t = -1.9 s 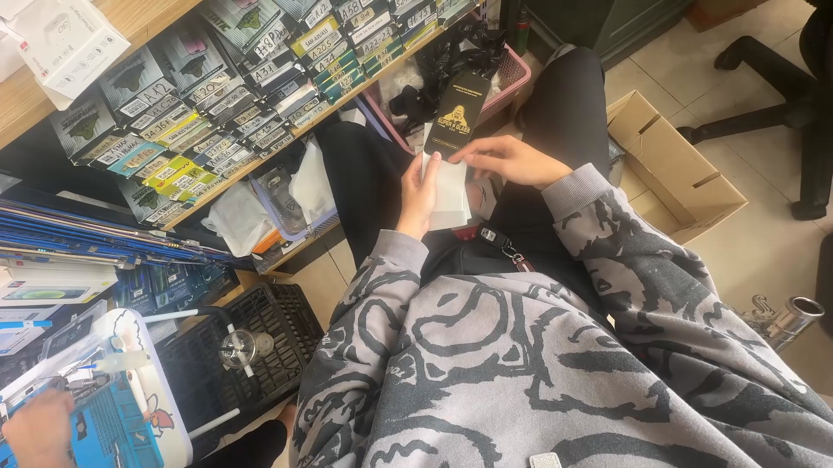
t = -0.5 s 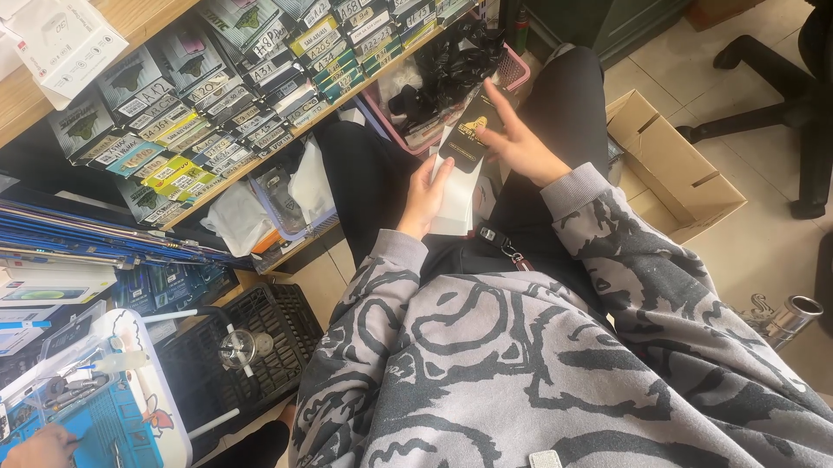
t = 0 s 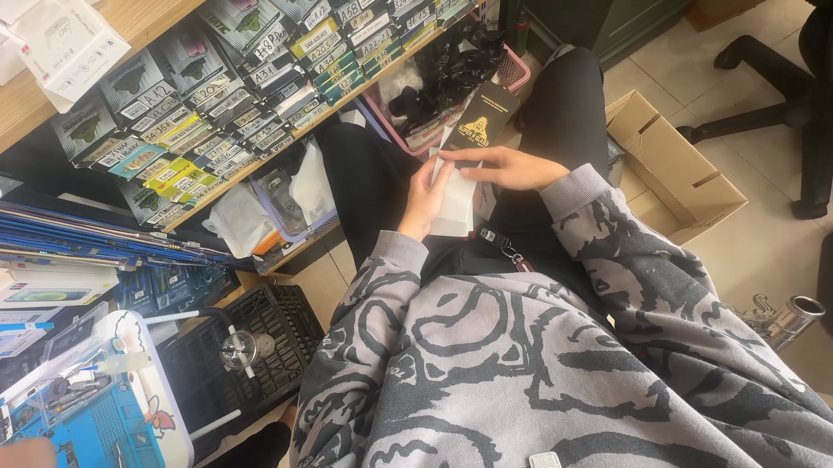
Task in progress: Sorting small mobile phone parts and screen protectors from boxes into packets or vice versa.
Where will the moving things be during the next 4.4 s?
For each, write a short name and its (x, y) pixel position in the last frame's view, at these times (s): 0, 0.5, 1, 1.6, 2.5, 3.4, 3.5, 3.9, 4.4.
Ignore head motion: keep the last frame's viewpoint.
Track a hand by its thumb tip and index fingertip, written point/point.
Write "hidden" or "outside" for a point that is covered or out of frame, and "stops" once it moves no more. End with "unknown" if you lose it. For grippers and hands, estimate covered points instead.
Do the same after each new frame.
black screen protector with gold logo: (479, 125) (474, 124) (475, 121) (497, 94) (471, 126) (456, 141) (457, 140) hidden hidden
white paper sleeve: (452, 198) (452, 194) (456, 192) (459, 190) (458, 190) (455, 189) (455, 189) (456, 189) (578, 95)
stack of white paper sleeves: (449, 229) (449, 227) (451, 227) (432, 153) (432, 152) (428, 152) (427, 151) (430, 150) (455, 192)
right hand: (459, 171)/(438, 155) (491, 108)/(524, 64) (480, 126)/(479, 118) (502, 102)/(500, 89) (476, 131)/(472, 117) (470, 151)/(465, 136) (466, 153)/(460, 131) (461, 158)/(455, 146) (627, 90)/(630, 62)

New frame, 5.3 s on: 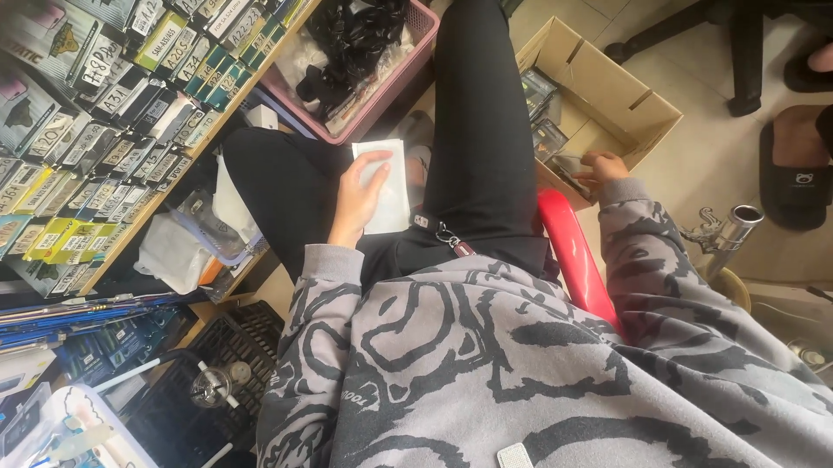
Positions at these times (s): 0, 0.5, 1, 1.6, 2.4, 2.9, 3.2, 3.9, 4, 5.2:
black screen protector with gold logo: hidden hidden hidden hidden hidden hidden hidden (392, 78) (401, 65) (362, 110)
white paper sleeve: hidden hidden hidden hidden (374, 174) (377, 165) (377, 173) (373, 172) (371, 170) (362, 189)
stack of white paper sleeves: (384, 186) (383, 185) (381, 187) (377, 182) (343, 164) (342, 153) (347, 154) (370, 230) stops
left hand: (386, 164)/(390, 152) (382, 167)/(389, 154) (378, 164)/(386, 153) (374, 164)/(377, 148) (365, 156)/(345, 132) (370, 160)/(364, 150) (372, 162)/(378, 151) (366, 162)/(378, 165) (360, 161)/(373, 161) (349, 159)/(362, 160)
right hand: (581, 162)/(586, 156) (579, 162)/(584, 167) (575, 161)/(582, 168) (550, 74)/(547, 70) (378, 129)/(380, 122) (386, 99)/(384, 107) (374, 125)/(376, 131) (398, 69)/(422, 62) (421, 49)/(417, 53) (352, 165)/(337, 155)

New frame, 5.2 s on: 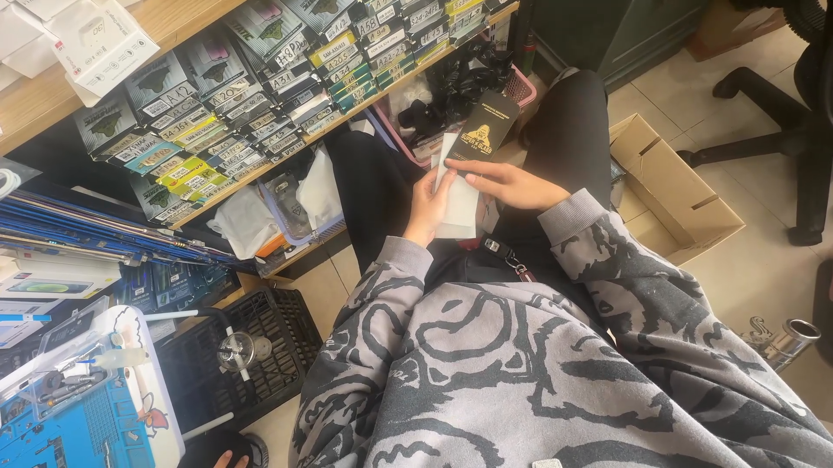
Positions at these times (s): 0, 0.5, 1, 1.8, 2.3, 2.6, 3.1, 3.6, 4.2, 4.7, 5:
right hand: (462, 173)/(446, 165) (498, 129)/(497, 97) (470, 165)/(453, 156) (465, 184)/(448, 173) (490, 137)/(480, 122) (492, 138)/(516, 89) (481, 148)/(475, 111) (466, 174)/(451, 163) (470, 165)/(460, 136) (487, 139)/(481, 110) (484, 145)/(483, 109)

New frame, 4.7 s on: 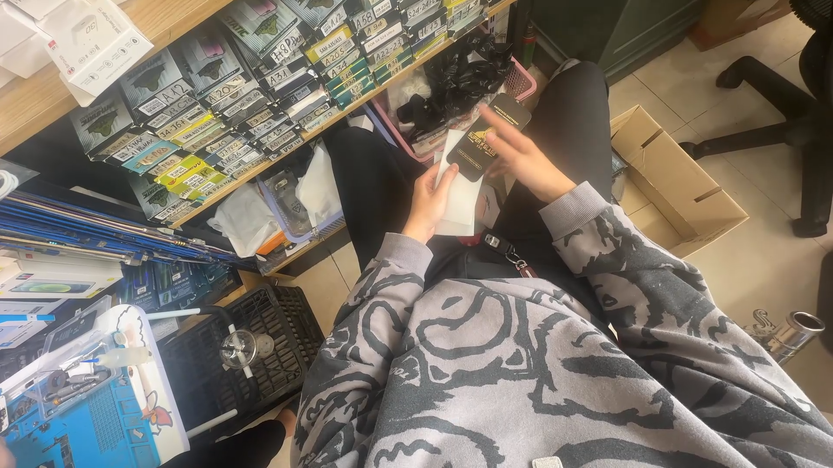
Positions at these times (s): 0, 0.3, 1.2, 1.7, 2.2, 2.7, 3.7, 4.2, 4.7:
black screen protector with gold logo: (488, 137) (487, 137) (481, 133) (481, 135) (473, 129) (475, 132) (477, 132) (483, 133) (485, 140)
left hand: (460, 163)/(467, 172) (459, 163)/(466, 172) (454, 157)/(460, 169) (455, 160)/(462, 173) (446, 161)/(456, 166) (447, 165)/(451, 160) (452, 157)/(459, 169) (455, 162)/(461, 171) (454, 168)/(459, 164)
right hand: (486, 134)/(479, 105) (483, 140)/(481, 103) (472, 156)/(464, 123) (492, 133)/(496, 97) (460, 185)/(442, 164) (494, 129)/(507, 88) (497, 127)/(505, 89) (465, 169)/(445, 160) (492, 131)/(500, 91)

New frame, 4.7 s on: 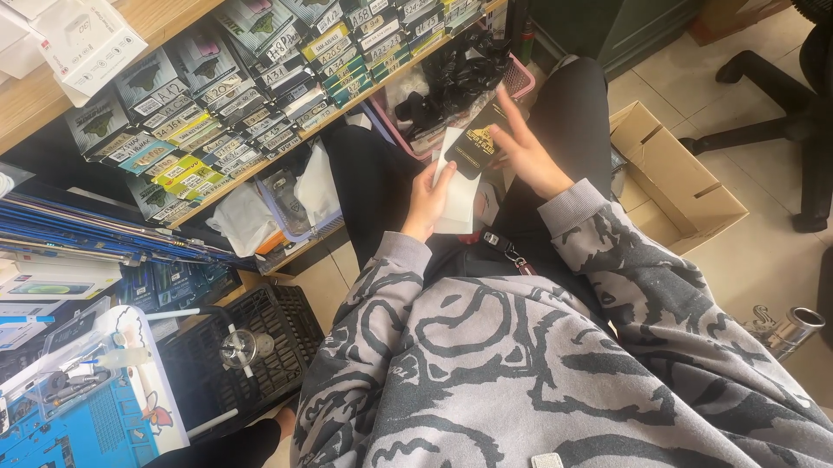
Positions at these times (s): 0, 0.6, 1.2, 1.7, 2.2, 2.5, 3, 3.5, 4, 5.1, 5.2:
black screen protector with gold logo: (483, 137) (486, 136) (483, 133) (477, 131) (475, 129) (475, 131) (468, 126) (474, 128) (477, 130) (488, 138) (485, 138)
right hand: (490, 127)/(498, 87) (494, 122)/(485, 97) (464, 170)/(447, 159) (487, 131)/(485, 94) (472, 148)/(454, 138) (492, 128)/(502, 87) (464, 172)/(446, 168) (490, 128)/(497, 88) (462, 177)/(445, 157) (478, 138)/(463, 123) (492, 125)/(488, 99)

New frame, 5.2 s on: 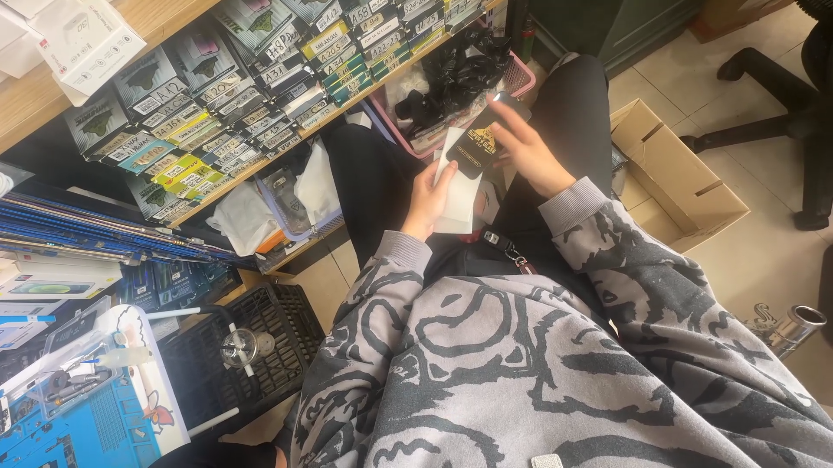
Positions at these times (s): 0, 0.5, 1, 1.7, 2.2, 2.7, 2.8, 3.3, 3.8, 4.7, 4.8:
black screen protector with gold logo: (485, 137) (482, 132) (476, 130) (471, 128) (470, 127) (469, 127) (473, 128) (487, 130) (484, 128) (517, 102) (520, 97)
stack of white paper sleeves: (453, 227) (453, 226) (452, 224) (451, 222) (451, 221) (451, 222) (453, 222) (453, 227) (458, 225) (441, 157) (446, 157)
right hand: (492, 123)/(488, 97) (464, 171)/(447, 151) (484, 132)/(491, 88) (482, 133)/(463, 135) (463, 161)/(445, 140) (474, 145)/(458, 149) (487, 128)/(474, 112) (469, 162)/(451, 151) (488, 131)/(490, 122) (516, 114)/(517, 114) (520, 101)/(520, 99)

